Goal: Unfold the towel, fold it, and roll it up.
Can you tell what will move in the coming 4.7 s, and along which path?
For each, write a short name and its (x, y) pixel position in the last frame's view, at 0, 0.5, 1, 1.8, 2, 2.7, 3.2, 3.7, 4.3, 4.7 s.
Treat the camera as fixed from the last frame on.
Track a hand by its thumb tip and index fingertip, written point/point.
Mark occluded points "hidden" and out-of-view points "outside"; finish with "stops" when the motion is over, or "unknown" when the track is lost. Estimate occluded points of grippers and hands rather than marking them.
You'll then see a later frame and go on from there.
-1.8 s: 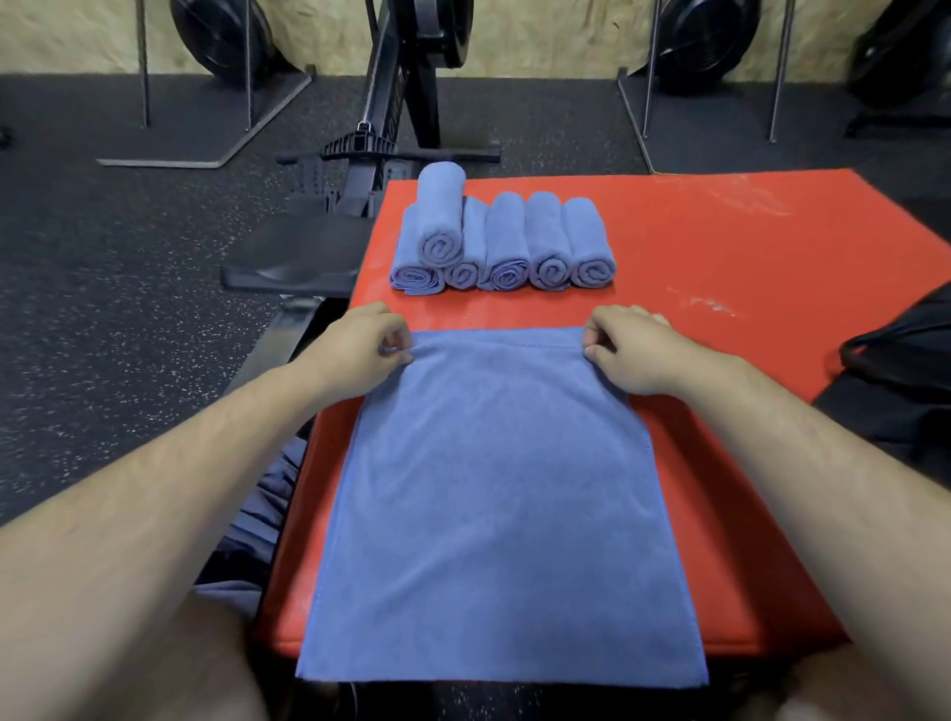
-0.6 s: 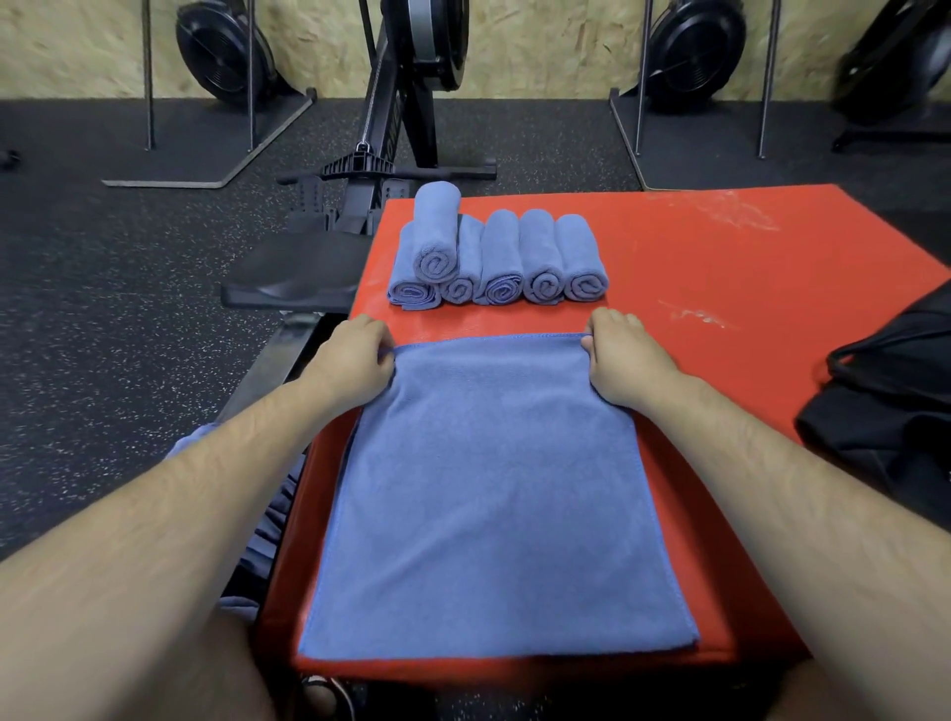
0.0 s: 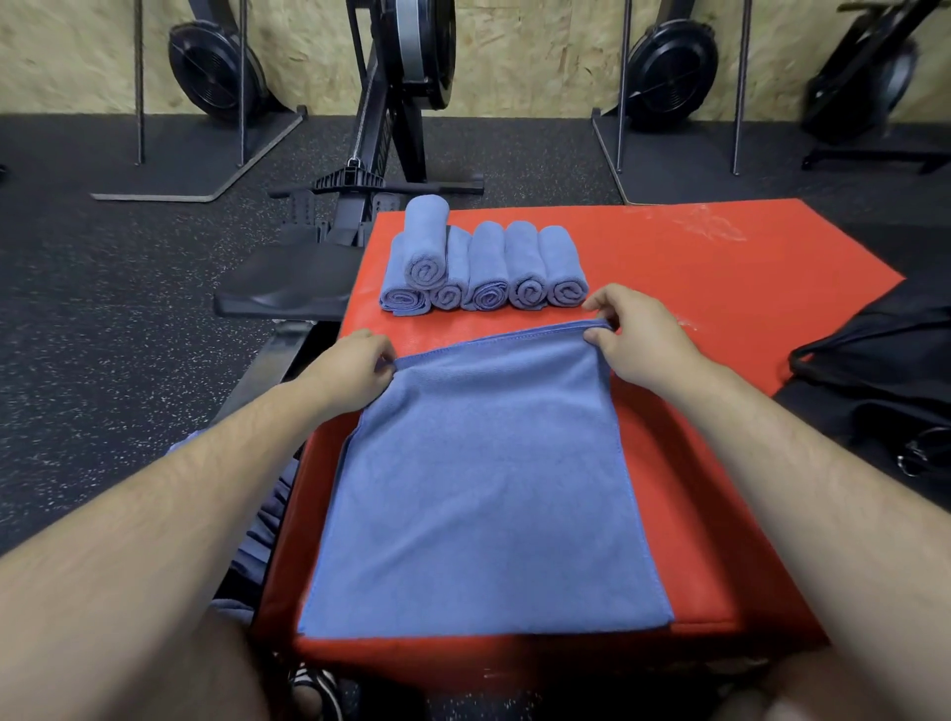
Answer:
blue towel: (486, 479) (486, 465) (449, 242) (463, 340) (462, 209) (477, 441) (481, 487) (477, 451) (484, 444) (476, 440)
left hand: (380, 367)/(388, 367) (325, 338)/(330, 331) (199, 54)/(193, 62) (221, 101)/(225, 111) (209, 67)/(218, 79) (325, 436)/(318, 443) (333, 431)/(326, 434) (359, 399)/(353, 404) (452, 396)/(446, 384) (434, 411)/(433, 377)
right hand: (592, 332)/(589, 311) (613, 307)/(610, 303) (700, 67)/(683, 74) (701, 92)/(685, 104) (720, 50)/(696, 60) (641, 457)/(635, 460) (639, 435)/(633, 439) (593, 391)/(590, 397) (525, 391)/(525, 356) (514, 412)/(522, 375)

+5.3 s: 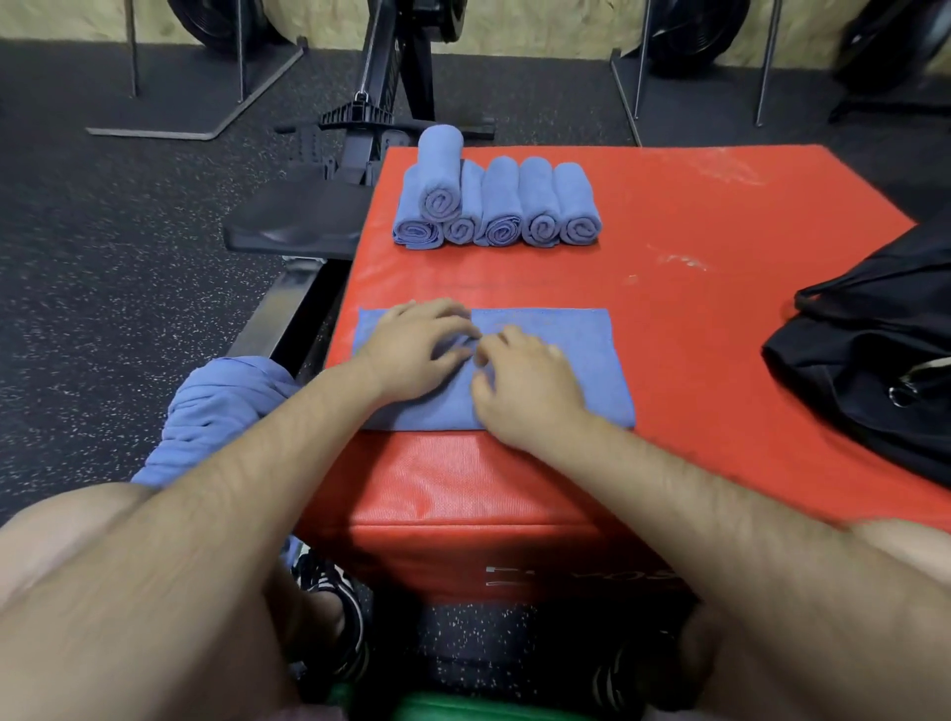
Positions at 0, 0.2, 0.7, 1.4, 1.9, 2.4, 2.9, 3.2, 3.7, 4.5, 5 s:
blue towel: (487, 367) (485, 355) (475, 359) (473, 363) (474, 362) (476, 350) (475, 348) (480, 353) (481, 347) (481, 351) (487, 373)
left hand: (466, 350)/(475, 335) (456, 340)/(461, 332) (456, 382)/(439, 365) (429, 454)/(429, 443) (437, 469)/(424, 435) (408, 414)/(422, 410) (428, 446)/(421, 413) (420, 409)/(425, 406) (427, 394)/(432, 392) (425, 379)/(439, 375) (430, 385)/(434, 376)
right hand: (481, 371)/(488, 357) (449, 386)/(487, 374) (520, 367)/(509, 347) (534, 457)/(518, 442) (548, 429)/(534, 420) (546, 408)/(532, 411) (553, 435)/(533, 414) (556, 410)/(543, 390) (548, 409)/(538, 400) (548, 386)/(536, 379) (554, 398)/(542, 377)

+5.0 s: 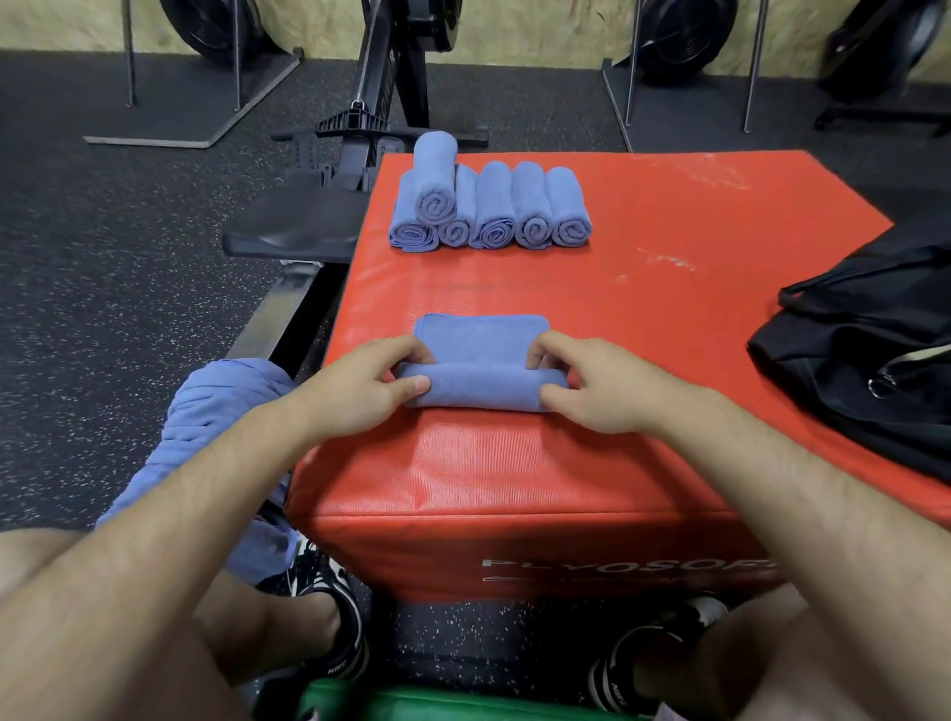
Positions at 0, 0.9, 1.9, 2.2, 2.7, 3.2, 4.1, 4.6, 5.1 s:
blue towel: (481, 369) (489, 376) (487, 287) (503, 221) (515, 220) (507, 193) (484, 154) (475, 168) (478, 171)
left hand: (427, 380)/(430, 372) (443, 378)/(443, 356) (461, 313)/(450, 265) (464, 238)/(456, 185) (479, 217)/(466, 190) (510, 185)/(488, 188) (458, 165)/(451, 155) (465, 189)/(467, 174) (384, 254)/(389, 238)
right hand: (547, 392)/(535, 371) (545, 386)/(533, 364) (542, 306)/(544, 258) (567, 240)/(576, 185) (571, 233)/(580, 200) (530, 242)/(530, 192) (491, 150)/(490, 139) (489, 172)/(492, 172) (399, 255)/(405, 238)

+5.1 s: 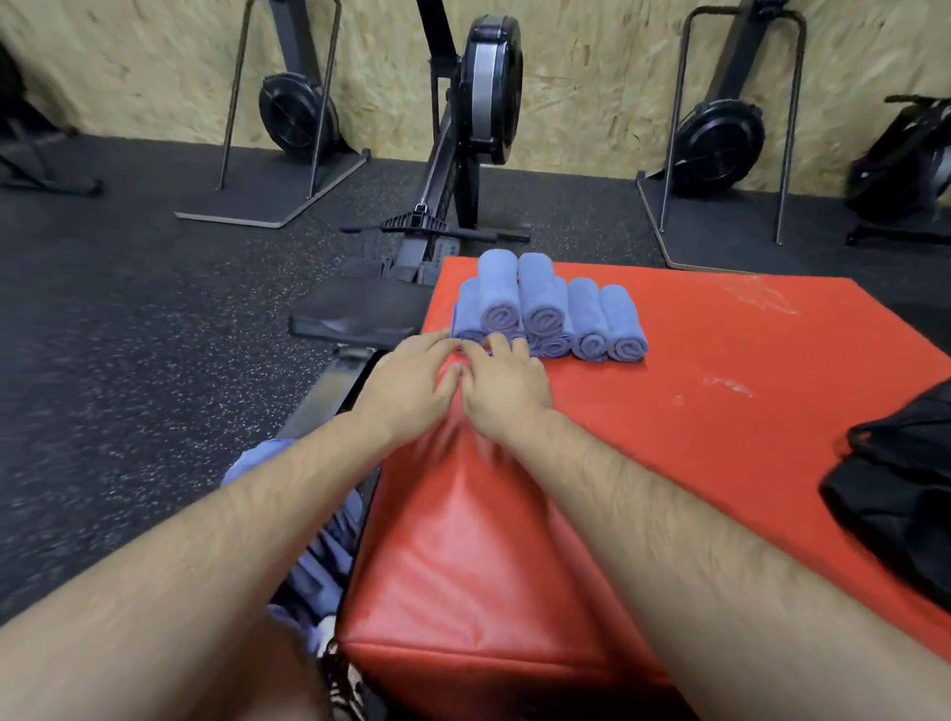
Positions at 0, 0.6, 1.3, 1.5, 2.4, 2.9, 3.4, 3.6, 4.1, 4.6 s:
blue towel with Yoga Fitness logo: hidden (204, 573) (183, 585) (180, 578) (178, 464) (333, 370) (538, 404) (560, 421) (560, 415) (545, 412)
left hand: (454, 371)/(456, 351) (258, 462)/(275, 438) (152, 606)/(178, 581) (183, 560)/(173, 554) (178, 387)/(192, 382) (295, 281)/(312, 280) (513, 282)/(502, 295) (564, 314)/(560, 355) (557, 322)/(543, 328) (535, 318)/(544, 315)
right hand: (466, 371)/(470, 353) (272, 461)/(274, 434) (186, 572)/(188, 568) (202, 519)/(210, 520) (213, 388)/(217, 379) (369, 268)/(377, 262) (577, 316)/(578, 334) (595, 351)/(588, 366) (616, 348)/(628, 350) (603, 353)/(618, 371)

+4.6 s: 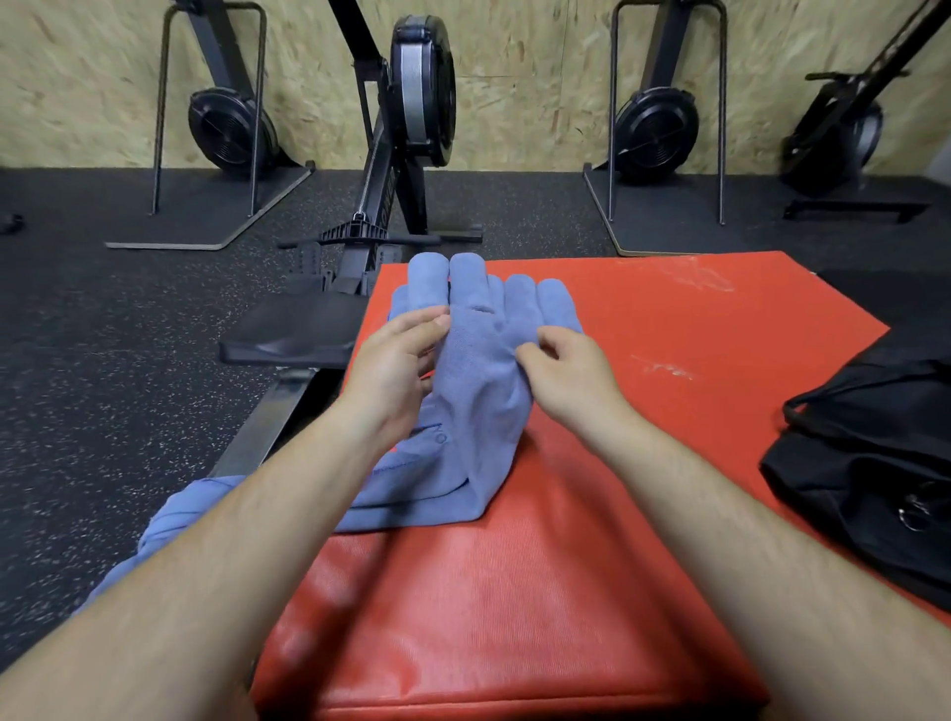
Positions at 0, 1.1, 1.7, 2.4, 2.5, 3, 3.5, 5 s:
blue towel with Yoga Fitness logo: (461, 424) (464, 437) (464, 435) (465, 421) (457, 435) (445, 443) (414, 408) (480, 420)
left hand: (450, 321)/(461, 317) (479, 359)/(472, 349) (471, 356)/(461, 340) (381, 322)/(365, 311) (382, 331)/(366, 315) (355, 352)/(367, 348) (270, 299)/(298, 296) (251, 122)/(260, 135)
right hand: (528, 352)/(543, 369) (497, 380)/(487, 391) (510, 387)/(500, 369) (587, 355)/(595, 372) (567, 380)/(583, 383) (552, 367)/(550, 358) (573, 317)/(554, 293) (677, 136)/(658, 128)

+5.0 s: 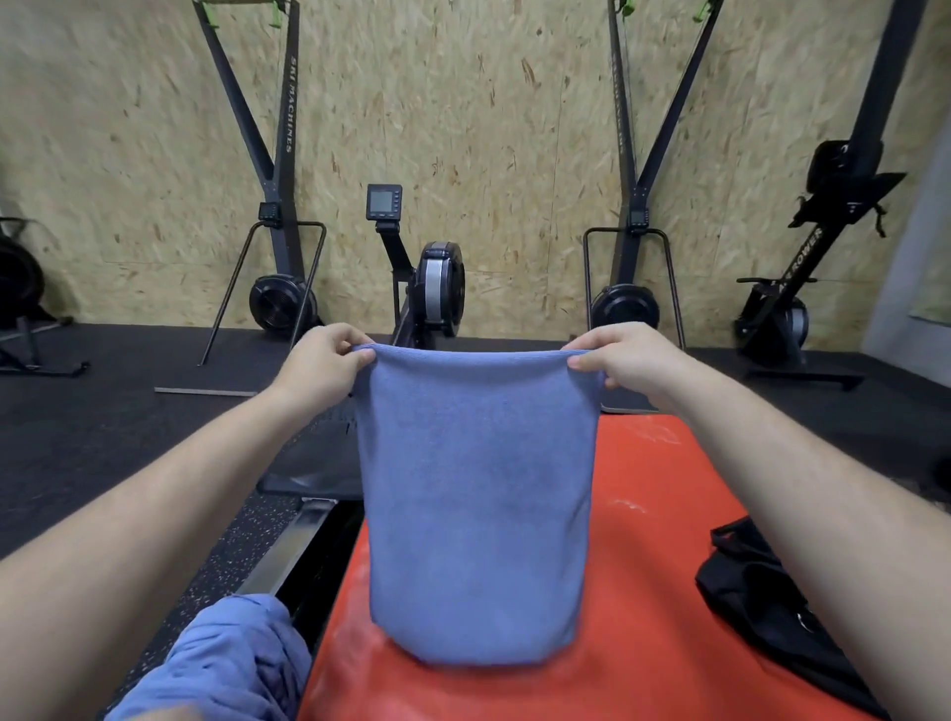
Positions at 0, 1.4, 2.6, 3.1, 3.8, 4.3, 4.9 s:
blue towel with Yoga Fitness logo: (475, 502) (478, 594) (482, 652) (481, 657) (477, 642) (477, 642) (474, 618)
left hand: (368, 350)/(372, 356) (403, 596)/(393, 608) (415, 556)/(420, 534) (407, 534)/(409, 530) (404, 510)/(395, 512) (404, 521)/(404, 519) (393, 488)/(401, 486)
right hand: (574, 364)/(564, 360) (558, 607)/(556, 598) (553, 555)/(550, 548) (553, 518)/(547, 519) (557, 517)/(555, 514) (545, 513)/(545, 510) (549, 488)/(550, 493)

